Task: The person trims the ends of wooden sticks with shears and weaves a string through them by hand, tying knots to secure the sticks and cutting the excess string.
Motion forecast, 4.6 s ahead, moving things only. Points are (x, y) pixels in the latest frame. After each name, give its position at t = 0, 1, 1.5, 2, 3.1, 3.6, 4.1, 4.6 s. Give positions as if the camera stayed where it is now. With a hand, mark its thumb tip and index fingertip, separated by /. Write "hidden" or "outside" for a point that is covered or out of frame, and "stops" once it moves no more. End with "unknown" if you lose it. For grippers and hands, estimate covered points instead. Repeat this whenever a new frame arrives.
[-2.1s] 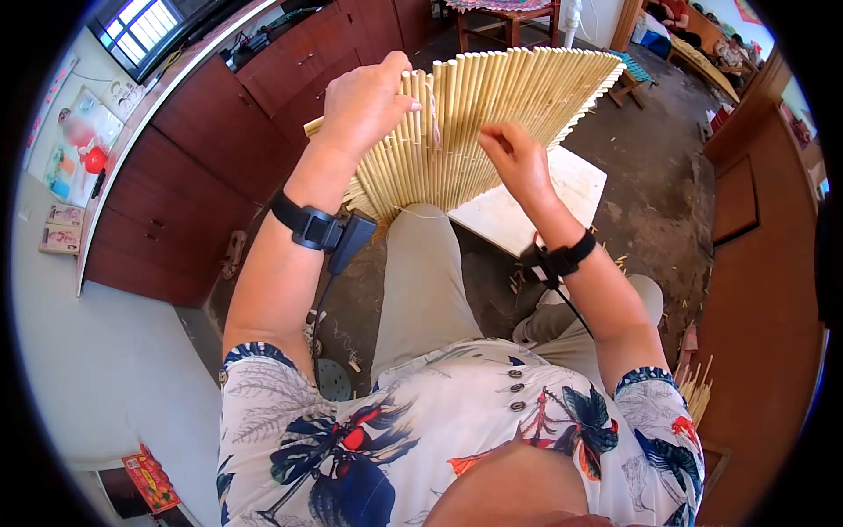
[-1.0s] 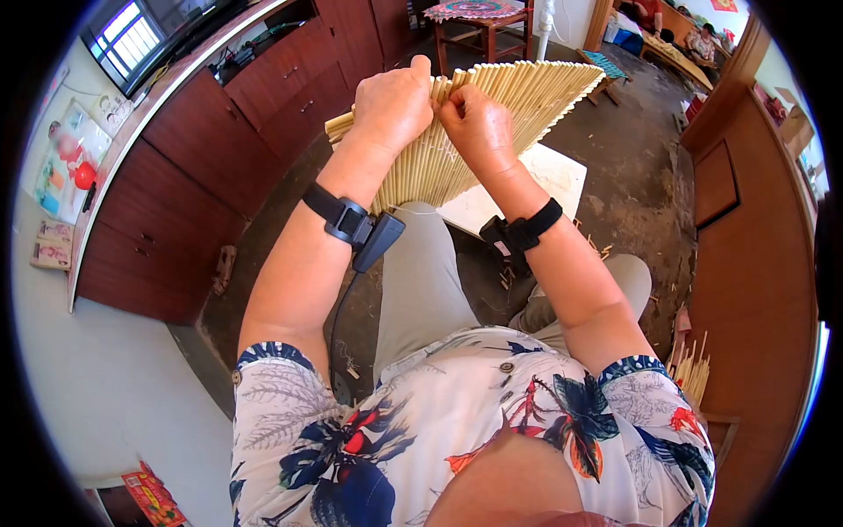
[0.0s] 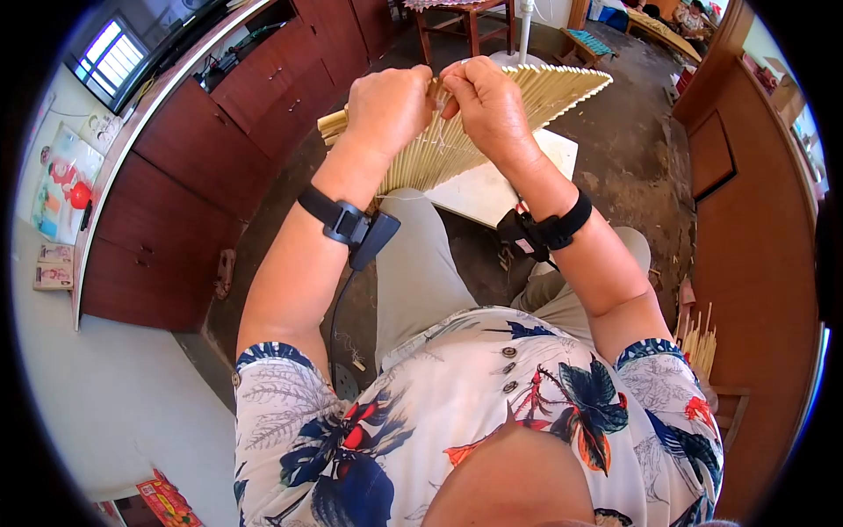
woven mat of wooden sticks: (450, 132) (461, 225) (480, 241) (477, 243) (417, 229) (410, 214) (409, 204) (436, 158)
loose length of white string: (439, 121) (602, 146) (721, 277) hidden hidden hidden hidden hidden
white binding string: hidden hidden hidden hidden hidden (339, 216) (339, 216) (359, 167)
left hand: (431, 92)/(421, 86) (396, 266)/(409, 254) (401, 281)/(399, 266) (395, 278)/(392, 263) (369, 293)/(371, 279) (354, 243)/(338, 224) (360, 215)/(347, 201) (394, 191)/(377, 169)
right hand: (446, 73)/(450, 81) (628, 118)/(629, 117) (739, 296)/(737, 298) (739, 381)/(745, 381) (480, 300)/(451, 249) unknown

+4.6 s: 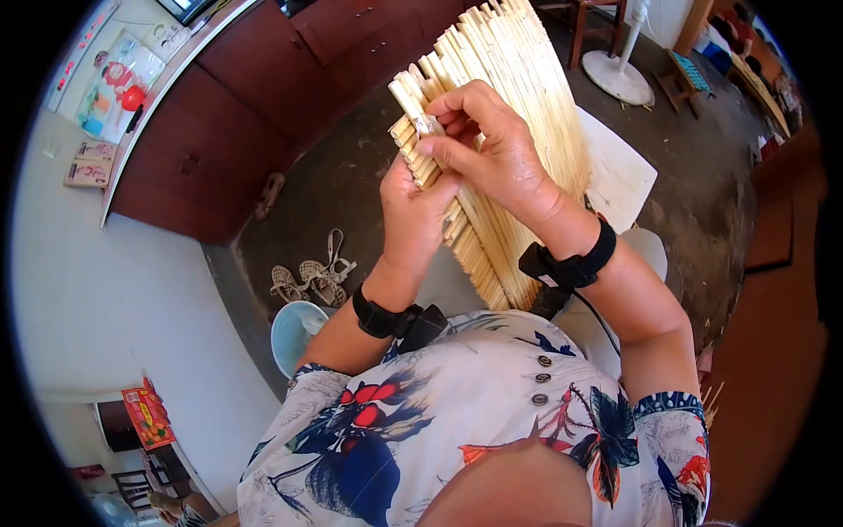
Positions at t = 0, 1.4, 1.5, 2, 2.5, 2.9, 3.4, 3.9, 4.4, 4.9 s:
woven mat of wooden sticks: (514, 138) (599, 130) (606, 120) (662, 112) (561, 195) (576, 212) (602, 186) (606, 154) (548, 87) (587, 70)
white binding string: (427, 124) (610, 45) (632, 58) (632, 119) (604, 263) (619, 281) (628, 237) (616, 191) (575, 42) (575, 42)
left hand: (459, 161)/(446, 131) (596, 87)/(605, 41) (610, 86)/(625, 48) (606, 133)/(640, 104) (560, 237)/(592, 219) (560, 255)/(590, 242) (579, 208)/(615, 193) (568, 171)/(596, 145) (524, 49)/(537, 19) (582, 1)/outside
right hand: (422, 151)/(433, 116) (666, 46)/(652, 43) (686, 63)/(656, 59) (654, 127)/(647, 133) (604, 258)/(594, 248) (612, 273)/(606, 262) (630, 231)/(623, 227) (610, 234)/(606, 233) (598, 227)/(599, 224) (583, 228)/(590, 215)

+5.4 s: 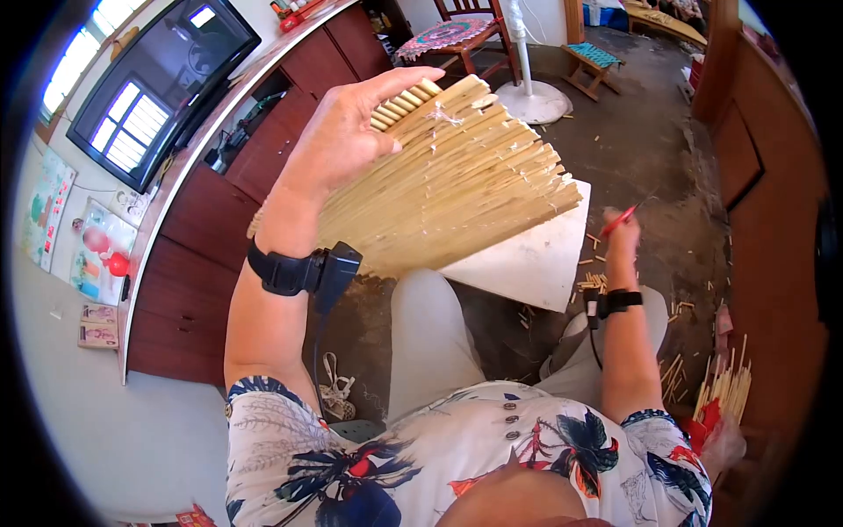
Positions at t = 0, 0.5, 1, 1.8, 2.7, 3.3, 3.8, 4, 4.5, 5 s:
woven mat of wooden sticks: (428, 184) (439, 256) (392, 243) (403, 250) (409, 249) (410, 255) (420, 254) (422, 260) (439, 256) (444, 253)
red-handled shears: (618, 221) (450, 466) (413, 452) (390, 459) (400, 455) (351, 462) (333, 457) (334, 445) (361, 403) (385, 373)
white binding string: (441, 116) (441, 116) (421, 294) (429, 280) (440, 280) (439, 275) (444, 272) (457, 262) (469, 252) (475, 237)
left hand: (396, 147)/(437, 74) (450, 228)/(504, 222) (434, 314)/(427, 293) (428, 287)/(421, 278) (424, 295)/(428, 291) (422, 289)/(422, 283) (425, 290)/(425, 285) (429, 283)/(428, 278) (434, 277)/(434, 275) (424, 251)/(431, 253)
right hand: (608, 203)/(611, 209) (500, 315)/(535, 282) (467, 313)/(490, 304) (467, 310)/(490, 296) (470, 309)/(495, 296) (470, 313)/(492, 301) (475, 311)/(496, 295) (481, 307)/(502, 292) (493, 296)/(514, 279) (503, 288)/(524, 268)

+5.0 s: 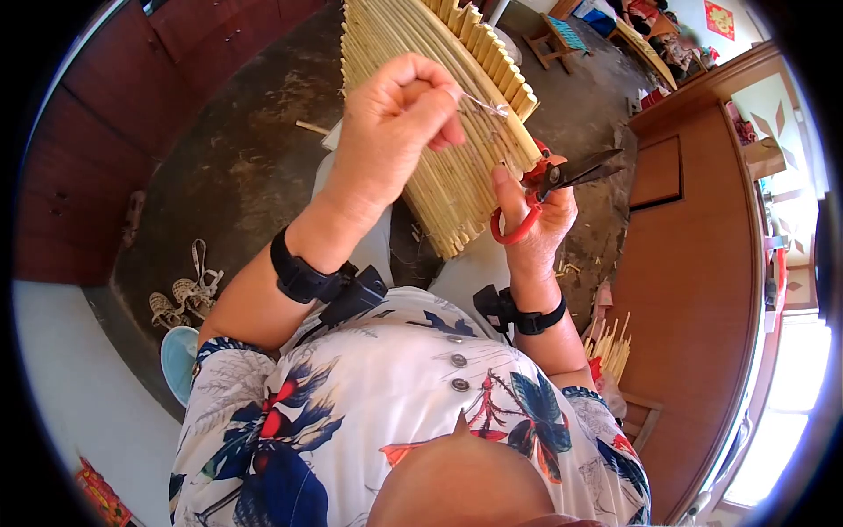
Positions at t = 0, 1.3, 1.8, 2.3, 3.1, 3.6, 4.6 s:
woven mat of wooden sticks: (432, 112) (442, 117) (459, 108) (446, 98) (458, 97) (459, 101) (471, 101)
red-handled shears: (553, 175) (603, 152) (621, 128) (614, 134) (606, 139) (602, 140) (565, 165)
white binding string: (485, 105) (528, 91) (547, 99) (538, 100) (532, 111) (528, 113) (499, 123)
left hand: (453, 86)/(457, 93) (518, 86)/(504, 86) (538, 91)/(534, 99) (536, 83)/(534, 87) (520, 102)/(529, 85) (518, 100)/(523, 90) (495, 111)/(485, 111)
right hand: (491, 169)/(519, 156) (543, 138)/(564, 121) (565, 119)/(578, 115) (552, 123)/(571, 117) (539, 133)/(563, 126) (536, 134)/(560, 129) (499, 155)/(537, 147)

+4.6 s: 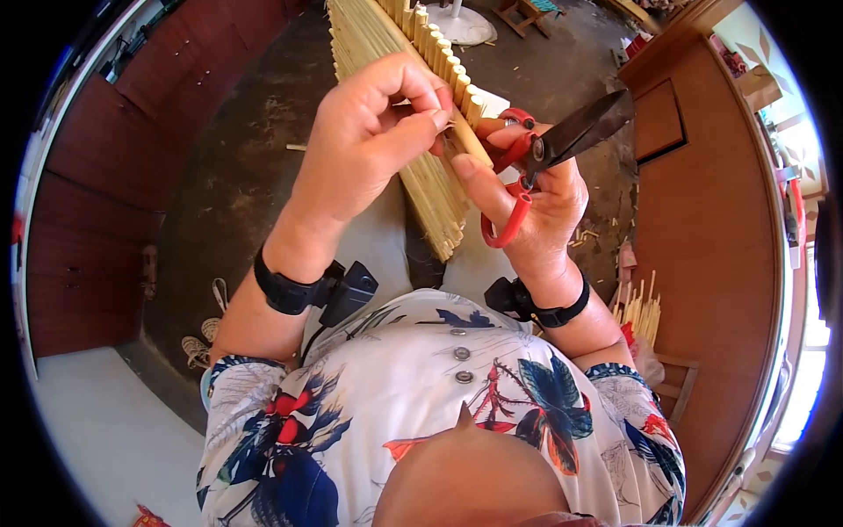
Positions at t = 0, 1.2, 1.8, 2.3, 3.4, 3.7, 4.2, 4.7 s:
woven mat of wooden sticks: (415, 105) (337, 161) (329, 159) (327, 161) (342, 154) (342, 153) (340, 165) (362, 157)
red-handled shears: (537, 152) (389, 222) (376, 230) (371, 202) (376, 207) (375, 212) (426, 166) (451, 137)
white binding string: (448, 124) (285, 217) (278, 214) (271, 222) (283, 218) (283, 217) (272, 219) (349, 182)
left hand: (441, 111)/(428, 115) (268, 196)/(265, 193) (262, 196)/(258, 196) (254, 203)/(253, 200) (272, 202)/(267, 209) (270, 202)/(265, 209) (256, 203)/(253, 206) (329, 181)/(325, 183)
right hand: (460, 157)/(501, 137) (389, 244)/(416, 216) (379, 240)/(393, 205) (373, 227)/(397, 193) (367, 251)/(394, 203) (360, 255)/(395, 222) (418, 165)/(429, 163) (446, 157)/(453, 153)

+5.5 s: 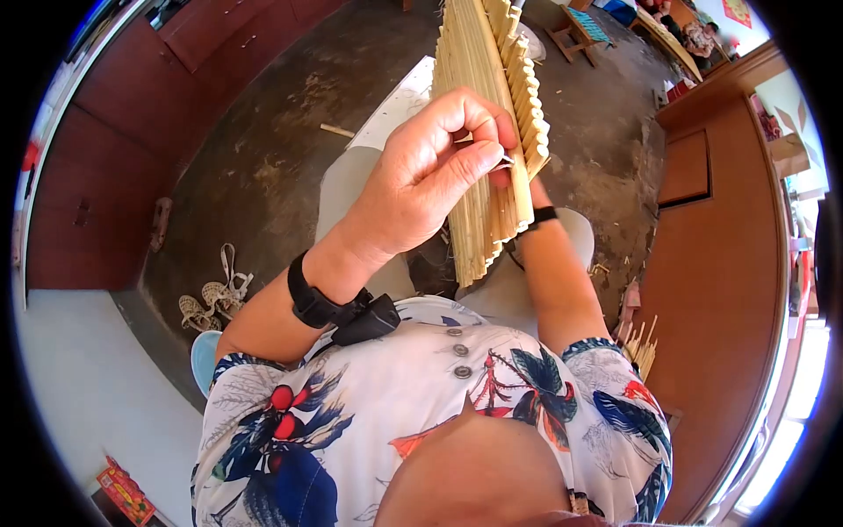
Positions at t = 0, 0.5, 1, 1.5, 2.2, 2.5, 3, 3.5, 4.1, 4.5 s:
woven mat of wooden sticks: (487, 112) (575, 159) (576, 187) (416, 201) (383, 205) (392, 202) stops
white binding string: (504, 161) (629, 207) (616, 269) (503, 264) (487, 257) (490, 266) (501, 265) (495, 268) stops
left hand: (500, 144)/(498, 150) (624, 222)/(623, 198) (553, 254)/(569, 228) (505, 291)/(499, 265) (485, 240)/(495, 241) (484, 241)/(494, 244) (504, 282)/(506, 264) (500, 245)/(499, 242) (497, 254)/(501, 250) (497, 259)/(497, 250)
right hand: (498, 115)/(491, 119) (640, 166)/(626, 172) (642, 251)/(627, 238) (527, 230)/(507, 224) (530, 254)/(529, 251) (508, 273)/(513, 272) (524, 267)/(520, 266) (516, 276)/(513, 268) (509, 276)/(513, 273) (509, 278)/(512, 274)

